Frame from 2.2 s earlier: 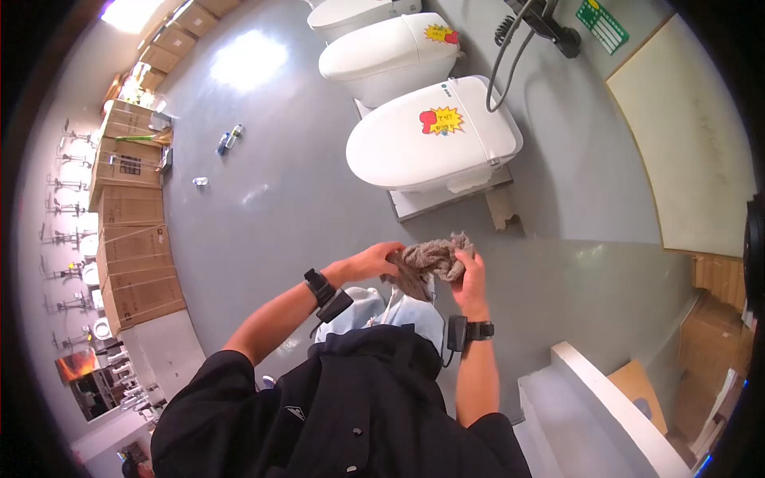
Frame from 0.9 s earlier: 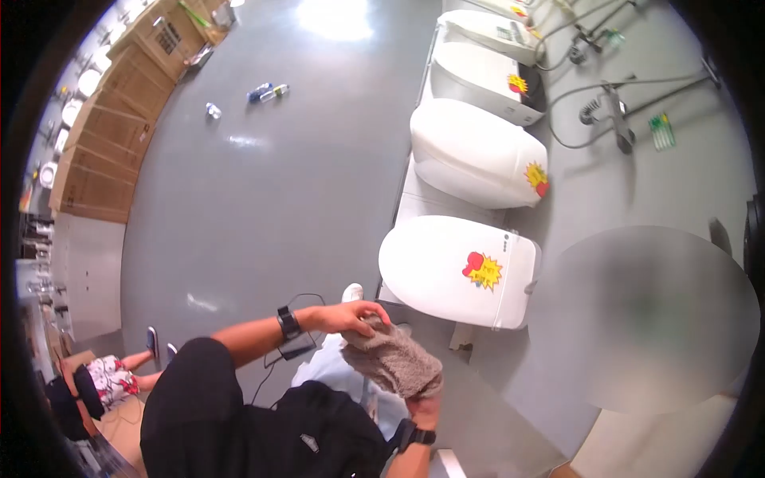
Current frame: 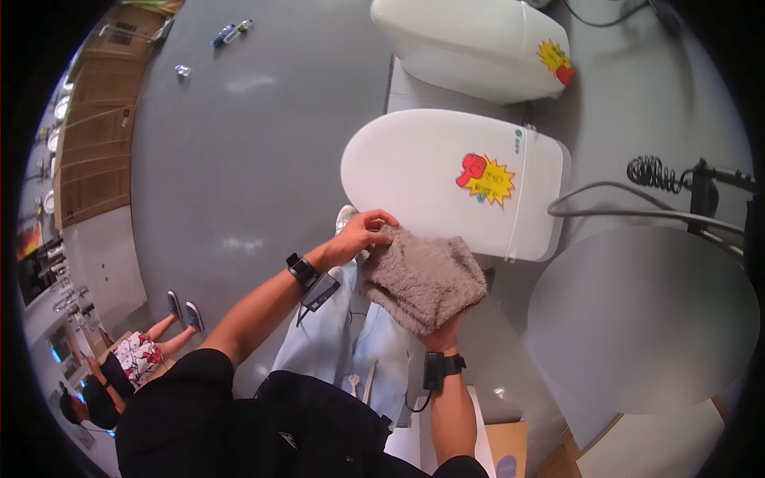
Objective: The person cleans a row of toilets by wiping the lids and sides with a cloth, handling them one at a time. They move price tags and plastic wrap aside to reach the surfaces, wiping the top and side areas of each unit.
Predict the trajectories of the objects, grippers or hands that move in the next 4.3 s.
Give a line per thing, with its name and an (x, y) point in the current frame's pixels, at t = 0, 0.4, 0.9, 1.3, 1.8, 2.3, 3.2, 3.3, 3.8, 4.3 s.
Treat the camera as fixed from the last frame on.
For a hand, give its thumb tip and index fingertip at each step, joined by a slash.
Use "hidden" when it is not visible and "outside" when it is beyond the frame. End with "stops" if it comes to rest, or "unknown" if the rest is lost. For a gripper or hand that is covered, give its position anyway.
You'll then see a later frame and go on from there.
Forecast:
gray-brown cleaning cloth: (423, 278) (521, 273) (538, 219) (551, 185) (551, 153) (536, 238) (429, 216) (445, 221) (536, 242) (547, 202)
left hand: (390, 241)/(398, 226) (461, 257)/(472, 244) (464, 215)/(477, 208) (481, 205)/(497, 192) (469, 207)/(484, 192) (499, 267)/(519, 256) (434, 259)/(445, 251) (444, 262)/(457, 256) (543, 281)/(544, 276) (551, 238)/(556, 231)
right hand: (467, 290)/(430, 267) (507, 295)/(515, 282) (517, 219)/(535, 204) (535, 200)/(543, 191) (535, 161)/(544, 158) (508, 260)/(512, 246) (393, 250)/(398, 238) (404, 252)/(408, 241) (513, 268)/(518, 262) (539, 220)/(541, 215)

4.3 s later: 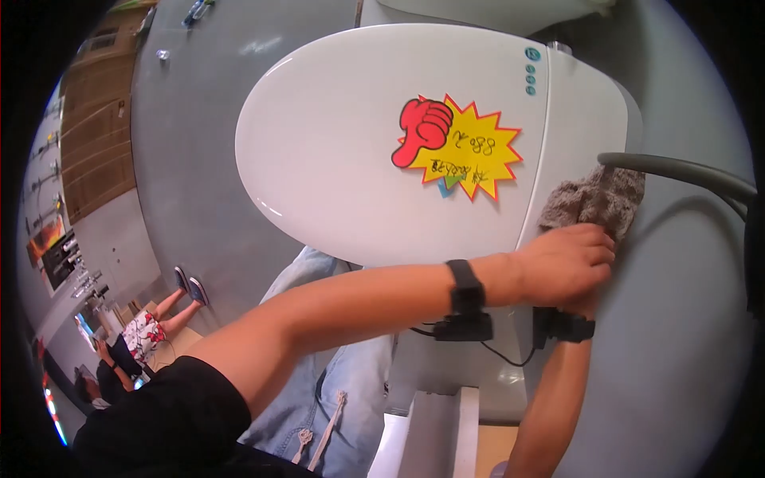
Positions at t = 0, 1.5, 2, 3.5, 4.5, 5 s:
gray-brown cleaning cloth: (594, 203) (595, 104) (605, 116) (329, 49) (305, 157) (311, 199)
yellow starburst price tag with red thumb: (458, 146) (447, 191) (446, 132) (527, 170) stops
left hand: (587, 287)/(601, 274) (426, 290)/(447, 240) (404, 199)/(408, 151) (211, 166)/(212, 150) (283, 192)/(274, 167) (279, 202)/(311, 206)
right hand: (575, 232)/(580, 220) (543, 168)/(552, 145) (556, 174)/(576, 150) (285, 72)/(299, 42) (291, 243)/(285, 216) (302, 273)/(299, 258)

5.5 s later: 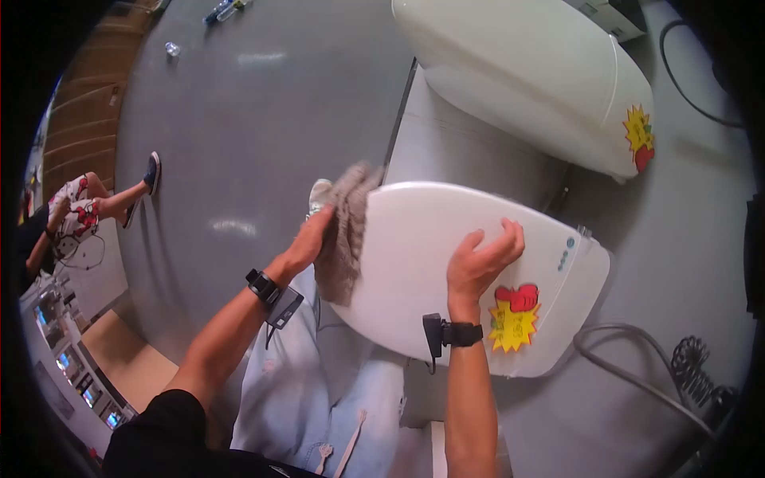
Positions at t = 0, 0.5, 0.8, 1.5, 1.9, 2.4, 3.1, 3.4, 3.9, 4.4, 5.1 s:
gray-brown cleaning cloth: (347, 229) (487, 186) (541, 205) (415, 172) (479, 192) (374, 196) (492, 6) (574, 11) (620, 50) (650, 69) (658, 92)
left hand: (327, 206)/(348, 210) (500, 204)/(485, 209) (559, 233)/(540, 232) (429, 193)/(445, 176) (473, 216)/(493, 199) (361, 222)/(376, 206) (488, 35)/(498, 11) (568, 29)/(577, 13) (608, 59)/(622, 55) (641, 66)/(645, 69) (657, 103)/(657, 102)
right hand: (481, 239)/(503, 222) (485, 216)/(508, 214) (478, 221)/(507, 219) (483, 224)/(506, 215) (480, 214)/(503, 214) (482, 224)/(502, 215) (486, 225)/(508, 215) (480, 232)/(505, 219) (610, 109)/(639, 129) (622, 118)/(637, 136) (619, 121)/(638, 137)

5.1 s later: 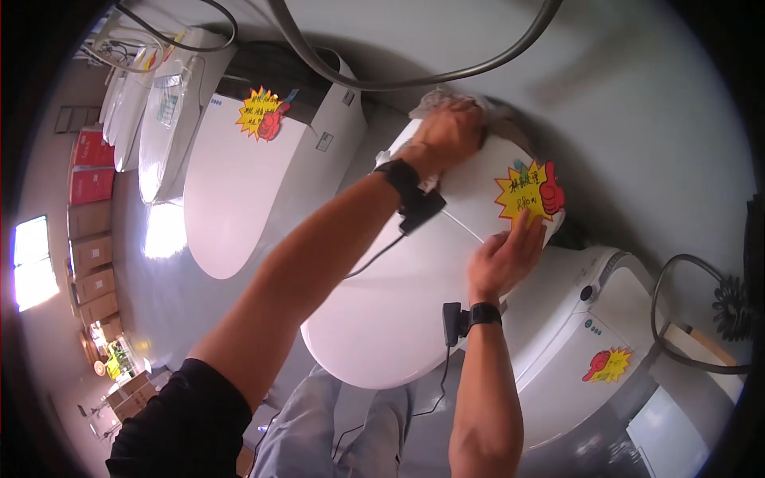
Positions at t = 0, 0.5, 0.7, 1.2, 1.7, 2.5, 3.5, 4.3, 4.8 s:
gray-brown cleaning cloth: (460, 110) (457, 113) (476, 125) (414, 116) (423, 255) (420, 257) (555, 217) (488, 242) (366, 343)
yellow starburst price tag with red thumb: (530, 192) (530, 192) (530, 192) (530, 192) (530, 195) (484, 186) stops
left hand: (481, 128)/(477, 119) (497, 126)/(485, 121) (509, 134)/(500, 129) (436, 124)/(428, 121) (426, 287)/(439, 268) (422, 288)/(433, 271) (554, 239)/(560, 225) (486, 298)/(501, 287) (364, 375)/(383, 363)
right hand: (507, 234)/(529, 210) (500, 234)/(527, 209) (504, 234)/(528, 207) (504, 234)/(527, 207) (503, 243)/(530, 225) (482, 251)/(497, 230) (482, 299)/(483, 302) (497, 311)/(494, 312) (503, 306)/(505, 302)

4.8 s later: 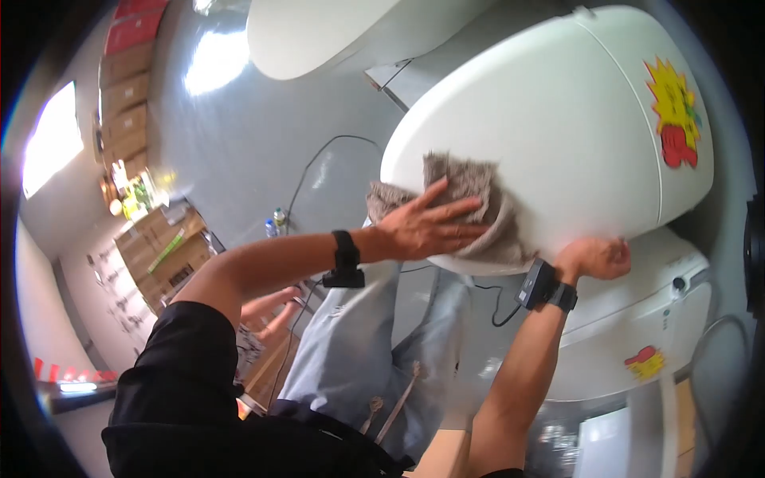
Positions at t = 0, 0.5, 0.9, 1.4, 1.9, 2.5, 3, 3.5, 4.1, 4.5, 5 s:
gray-brown cleaning cloth: (460, 209) (543, 64) (427, 103) (443, 261) (409, 258) outside (346, 6) (287, 6) outside outside outside
left hand: (442, 248)/(472, 242) (540, 62)/(545, 35) (403, 103)/(416, 117) (422, 249)/(450, 236) (386, 229)/(410, 235) outside (348, 43)/(366, 10) (276, 16)/outside unknown
right hand: (617, 243)/(619, 241) (595, 102)/(590, 86) (571, 90)/(577, 89) (571, 89)/(577, 93) (571, 92)/(577, 95) (569, 90)/(572, 93) (574, 91)/(581, 91) (576, 93)/(582, 92) outside outside outside

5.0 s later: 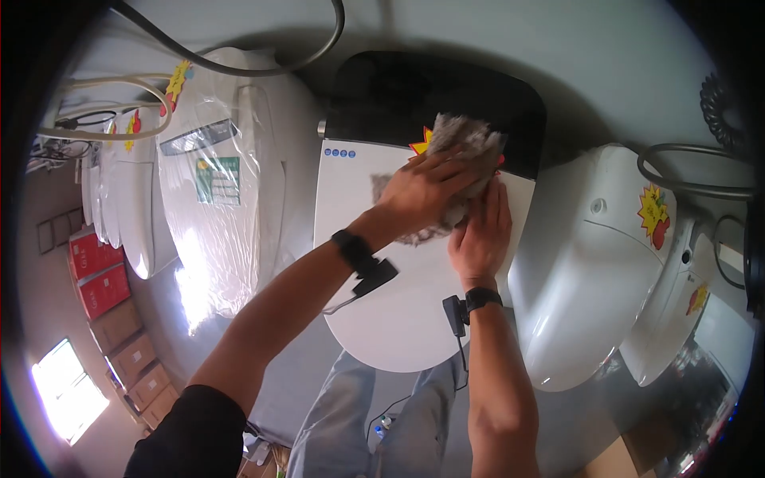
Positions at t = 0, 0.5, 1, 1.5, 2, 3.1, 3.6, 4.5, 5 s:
gray-brown cleaning cloth: (448, 167) (348, 181) (411, 116) (375, 114) (467, 104) (512, 115) (521, 133) (430, 79) (350, 126)
left hand: (449, 190)/(477, 172) (333, 177)/(352, 142) (427, 118)/(458, 97) (380, 115)/(398, 80) (484, 120)/(515, 95) (538, 106)/(564, 95) (547, 136)/(558, 124) (419, 66)/(427, 50) (342, 92)/(345, 73)
right hand: (466, 218)/(480, 183) (476, 215)/(494, 183) (476, 215)/(497, 181) (476, 214)/(504, 186) (478, 212)/(505, 184) (474, 213)/(504, 190) (469, 214)/(501, 190) (470, 213)/(499, 186) (469, 212)/(491, 189)

